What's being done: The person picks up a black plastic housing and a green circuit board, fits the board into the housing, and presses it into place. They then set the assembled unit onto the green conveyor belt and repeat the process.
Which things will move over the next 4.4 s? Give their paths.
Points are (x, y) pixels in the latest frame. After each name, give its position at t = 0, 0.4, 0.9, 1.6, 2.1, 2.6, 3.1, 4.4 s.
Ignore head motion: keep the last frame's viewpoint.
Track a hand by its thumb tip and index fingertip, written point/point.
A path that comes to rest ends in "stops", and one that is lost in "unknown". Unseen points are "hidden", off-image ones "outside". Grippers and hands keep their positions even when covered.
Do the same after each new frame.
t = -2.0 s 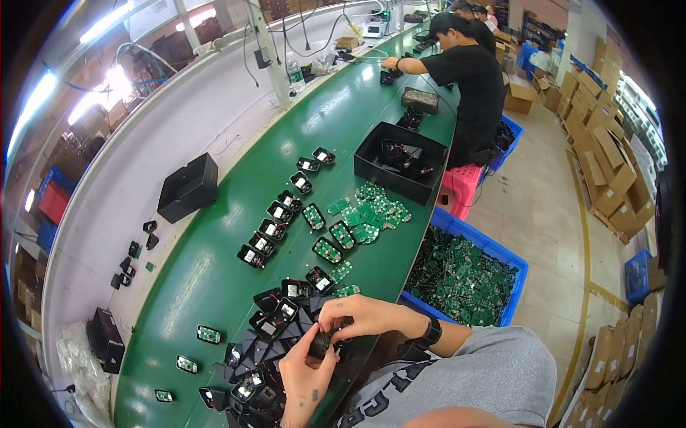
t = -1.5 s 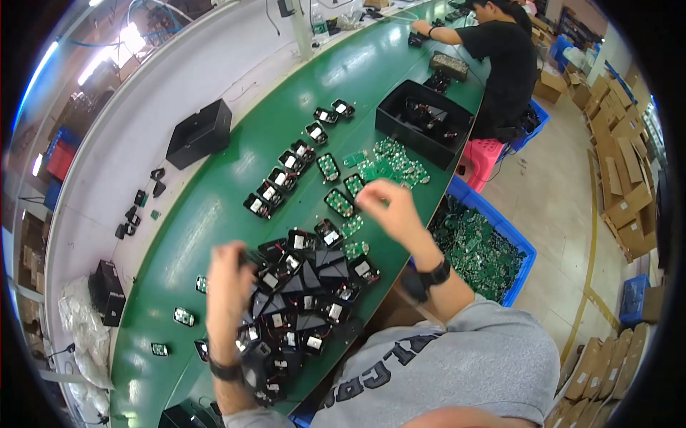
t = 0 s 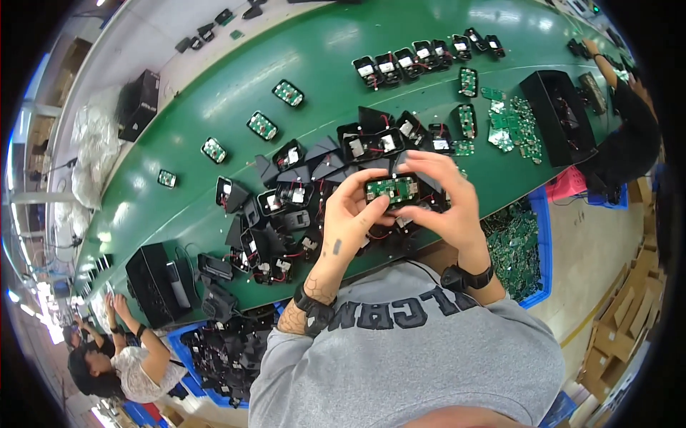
black housing with green circuit board: (392, 190) (382, 189) (382, 191) (384, 191) (384, 192) (386, 201) stops
left hand: (387, 198)/(382, 171) (390, 206)/(380, 178) (385, 200)/(379, 176) (387, 203)/(376, 173) (387, 206)/(380, 175) (390, 215)/(387, 183) stops
right hand: (407, 209)/(410, 174) (398, 195)/(407, 188) (406, 194)/(411, 194) (408, 196)/(412, 192) (407, 202)/(410, 197) (411, 210)/(420, 210) (406, 210)/(410, 207) (405, 209)/(412, 207)

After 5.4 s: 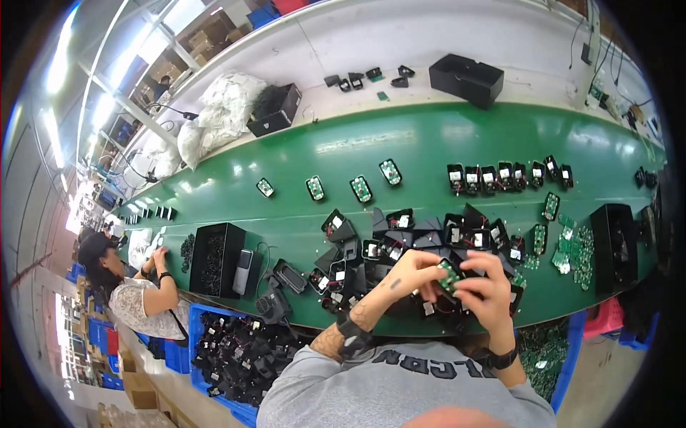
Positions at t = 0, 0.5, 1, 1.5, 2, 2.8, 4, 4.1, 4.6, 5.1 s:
black housing with green circuit board: (448, 276) (446, 269) (470, 253) (435, 182) (416, 191) stops
black housing with green circuit board: (539, 239) (539, 239) (539, 239) (539, 239) (540, 239) (458, 271) (459, 275) stops
left hand: (444, 276)/(450, 274) (455, 276)/(455, 260) (462, 255)/(463, 241) (424, 179)/(421, 167) (432, 210)/(431, 196) (454, 279)/(460, 257) (454, 288)/(460, 259) stops
right hand: (459, 296)/(464, 287) (465, 279)/(468, 275) (470, 283)/(473, 262) (518, 260)/(521, 250) (533, 249)/(548, 233) (464, 285)/(464, 274) (472, 288)/(474, 288) stops

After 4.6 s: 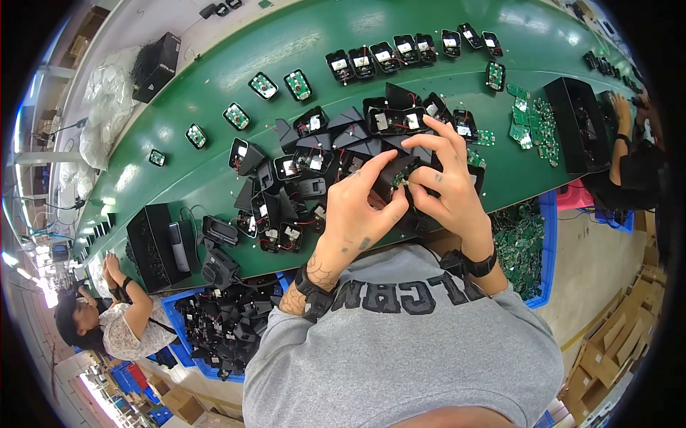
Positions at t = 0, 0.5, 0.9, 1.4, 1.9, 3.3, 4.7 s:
black housing with green circuit board: (398, 174) (399, 178) (397, 180) (394, 182) (403, 197) (292, 76) (285, 80)
black housing with green circuit board: (495, 76) (495, 76) (495, 76) (495, 76) (495, 76) (495, 76) (400, 160)
left hand: (397, 191)/(393, 153) (401, 190)/(394, 155) (400, 192)/(396, 158) (392, 192)/(395, 171) (385, 186)/(396, 195) (291, 79)/(286, 64) (396, 153)/(404, 134)
right hand: (418, 185)/(422, 184) (416, 187)/(419, 184) (419, 184)/(423, 174) (406, 192)/(418, 178) (413, 201)/(414, 190) (501, 108)/(496, 100) (419, 181)/(414, 160)

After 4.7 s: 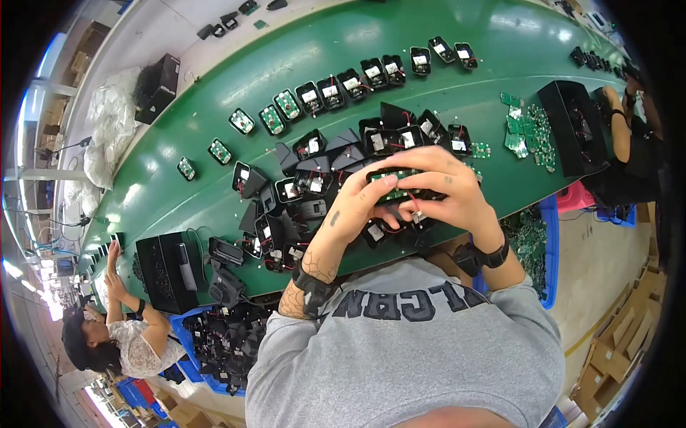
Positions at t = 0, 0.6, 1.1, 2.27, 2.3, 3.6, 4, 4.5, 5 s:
black housing with green circuit board: (394, 182) (397, 185) (388, 192) (400, 196) (400, 195) (392, 213) (387, 191) (352, 187) (189, 162)
left hand: (390, 175)/(398, 155) (402, 199)/(402, 167) (398, 200)/(395, 167) (399, 206)/(412, 187) (399, 206)/(408, 183) (389, 213)/(403, 203) (389, 199)/(389, 173) (345, 193)/(352, 181) (191, 164)/(184, 149)
right hand: (414, 201)/(408, 182) (418, 186)/(411, 183) (427, 194)/(420, 200) (427, 198)/(425, 200) (426, 199)/(426, 200) (415, 214)/(413, 208) (407, 194)/(406, 189) (387, 224)/(367, 212) (483, 155)/(487, 136)

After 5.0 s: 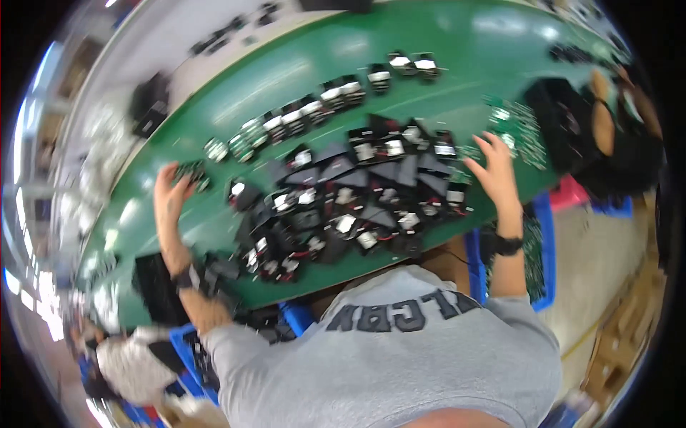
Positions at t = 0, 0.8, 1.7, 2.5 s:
black housing with green circuit board: (187, 172) (196, 150) (182, 161) (182, 161)
black plastic housing with wires: (273, 126) (273, 126) (232, 126) (189, 325)
green circuit board: (468, 153) (483, 154) (501, 154) (391, 205)
left hand: (189, 174)/(182, 160) (191, 146)/(187, 132) (258, 112)/(253, 104) (256, 200)/(266, 146)
right hand: (476, 160)/(480, 140) (486, 157)/(490, 143) (505, 159)/(513, 144) (417, 168)/(417, 143)

